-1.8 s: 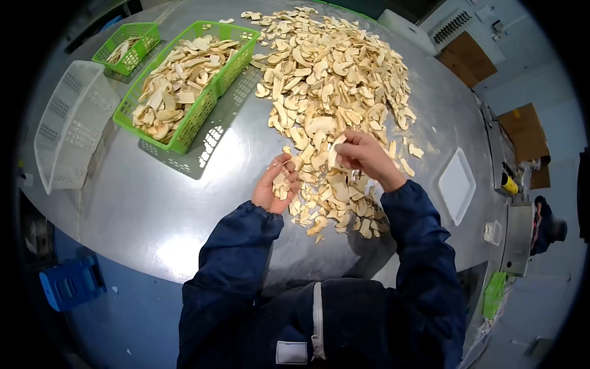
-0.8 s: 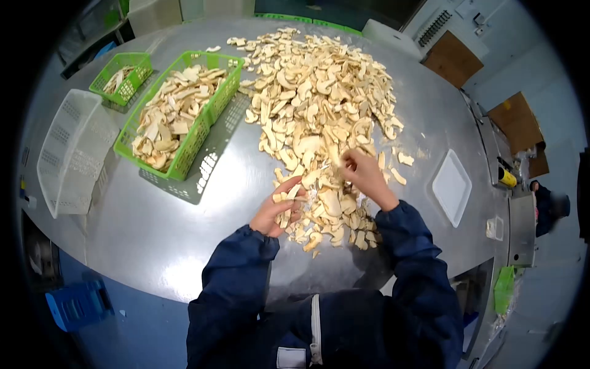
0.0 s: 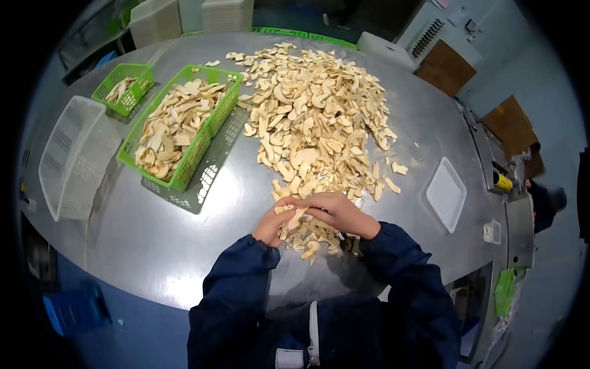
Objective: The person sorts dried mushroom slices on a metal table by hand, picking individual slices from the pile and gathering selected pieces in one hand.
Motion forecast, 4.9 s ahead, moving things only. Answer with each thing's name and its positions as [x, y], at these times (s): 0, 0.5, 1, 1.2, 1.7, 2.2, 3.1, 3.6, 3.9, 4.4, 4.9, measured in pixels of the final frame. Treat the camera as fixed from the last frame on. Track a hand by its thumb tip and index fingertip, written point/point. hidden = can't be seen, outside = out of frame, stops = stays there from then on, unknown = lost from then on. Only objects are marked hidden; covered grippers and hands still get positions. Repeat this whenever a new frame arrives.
handful of dried mushroom slices: [289, 219] [288, 214] [295, 221] [288, 218] [297, 217] [297, 221] [287, 214] [287, 216] [302, 234] [289, 228] [284, 225]
left hand: [293, 208]/[298, 201] [294, 213]/[295, 200] [300, 220]/[305, 207] [290, 210]/[294, 199] [303, 217]/[307, 199] [302, 220]/[311, 204] [292, 205]/[296, 201] [299, 215]/[301, 202] [299, 212]/[315, 208] [281, 208]/[296, 202] [277, 207]/[284, 209]
right hand: [309, 210]/[302, 203] [310, 218]/[311, 224] [316, 230]/[315, 233] [316, 221]/[312, 227] [314, 227]/[317, 232] [316, 233]/[319, 237] [340, 236]/[336, 232] [348, 212]/[348, 204] [342, 218]/[338, 211] [350, 236]/[360, 229] [379, 196]/[386, 196]

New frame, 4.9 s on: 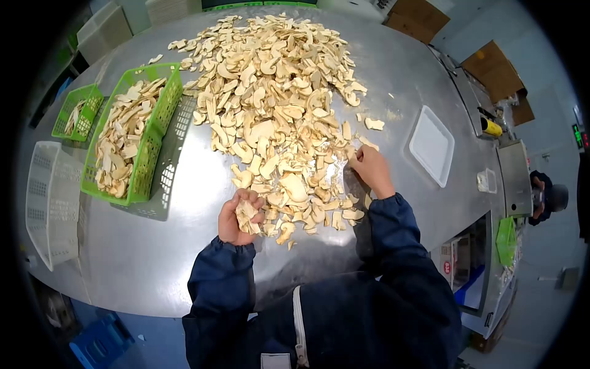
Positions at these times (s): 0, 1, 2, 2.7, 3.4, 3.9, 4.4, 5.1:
handful of dried mushroom slices: [246, 216] [244, 217] [238, 216] [240, 216] [239, 215] [245, 209] [262, 217] [242, 211]
left hand: [235, 198]/[242, 198] [232, 197]/[239, 198] [227, 196]/[233, 193] [228, 196]/[235, 191] [227, 195]/[233, 190] [245, 202]/[251, 182] [270, 214]/[272, 207] [235, 192]/[249, 182]
right hand: [354, 159]/[362, 157] [332, 133]/[338, 124] [345, 113]/[347, 111] [340, 101]/[341, 94] [368, 130]/[373, 132] [287, 196]/[291, 196] [281, 207]/[289, 211] [286, 176]/[285, 158]

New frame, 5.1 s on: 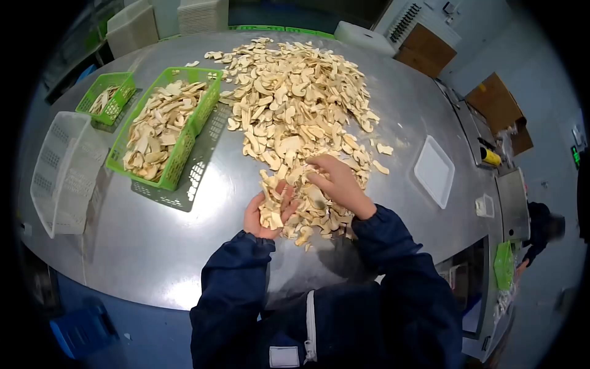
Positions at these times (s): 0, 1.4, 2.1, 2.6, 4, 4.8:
large broad dried mushroom slice: [316, 195] [316, 195] hidden hidden [329, 188] [341, 189]
left hand: [266, 191]/[280, 184] [257, 190]/[265, 191] [253, 188]/[268, 178] [153, 79]/[153, 78] [320, 187]/[317, 186] [337, 189]/[335, 189]
right hand: [315, 180]/[315, 166] [330, 154]/[326, 155] [343, 161]/[341, 151] [399, 174]/[392, 172] [356, 194]/[350, 194] [354, 197]/[349, 200]

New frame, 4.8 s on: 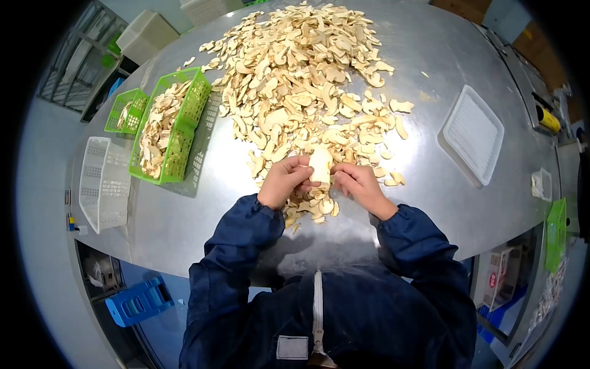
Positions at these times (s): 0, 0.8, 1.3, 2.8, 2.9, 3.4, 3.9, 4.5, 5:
large broad dried mushroom slice: [321, 166] [334, 193] [311, 167] hidden hidden hidden hidden hidden hidden
small bunch of dried mushroom slices: hidden hidden hidden hidden hidden [364, 141] [317, 154] [281, 182] [270, 187]
left hand: [310, 167]/[313, 166] [310, 219]/[308, 208] [276, 190]/[272, 176] [261, 207]/[252, 190] [254, 215]/[241, 196] [294, 198]/[301, 173] [289, 182]/[298, 165] [277, 173]/[284, 168] [271, 174]/[283, 173]
right hand: [336, 175]/[333, 177] [332, 192]/[325, 198] [335, 184]/[326, 177] [345, 184]/[341, 167] [345, 192]/[339, 177] [367, 150]/[364, 145] [330, 161]/[327, 151] [289, 192]/[294, 197] [381, 177]/[382, 172]

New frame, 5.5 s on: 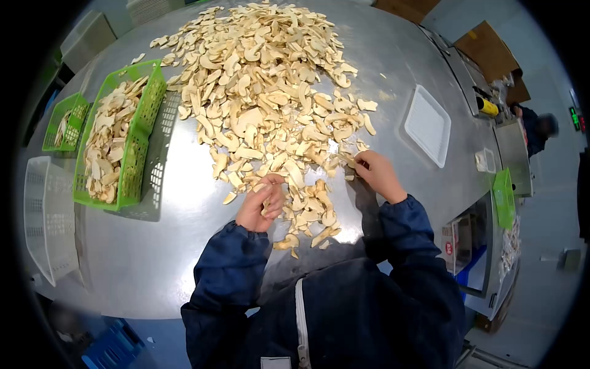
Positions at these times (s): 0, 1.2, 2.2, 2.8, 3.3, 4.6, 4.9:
narrow dried mushroom slice: hidden hidden [340, 120] [313, 154] [281, 192] hidden hidden
left hand: [270, 185]/[280, 181] [272, 189]/[270, 182] [265, 183]/[271, 175] [267, 185]/[272, 175] [275, 185]/[272, 182] [254, 180]/[255, 171] [254, 180]/[257, 171]
right hand: [356, 166]/[357, 161] [317, 158]/[324, 152] [342, 135]/[344, 126] [314, 153]/[323, 161] [290, 197]/[293, 198] [323, 120]/[322, 114] [339, 123]/[335, 121]

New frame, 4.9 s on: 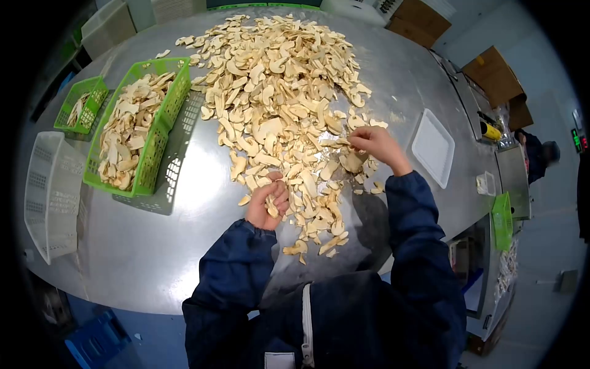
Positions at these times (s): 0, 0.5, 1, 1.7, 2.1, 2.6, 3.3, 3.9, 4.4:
dried mushroom slice with stem: [378, 124] [378, 124] [377, 125] [284, 188] [280, 183] [267, 185] stops
left hand: [273, 184]/[276, 176] [273, 183]/[276, 175] [273, 183]/[275, 176] [285, 187]/[286, 173] [278, 184]/[282, 175] [264, 181]/[267, 166] [264, 181]/[269, 162] [260, 176]/[270, 161] [244, 172]/[271, 157]
right hand: [354, 139]/[350, 137] [336, 176]/[335, 169] [387, 129]/[383, 123] [299, 191]/[300, 203] [305, 176]/[305, 195] [301, 214]/[294, 215] [311, 130]/[317, 119] [307, 155]/[303, 148] [302, 159]/[304, 162]

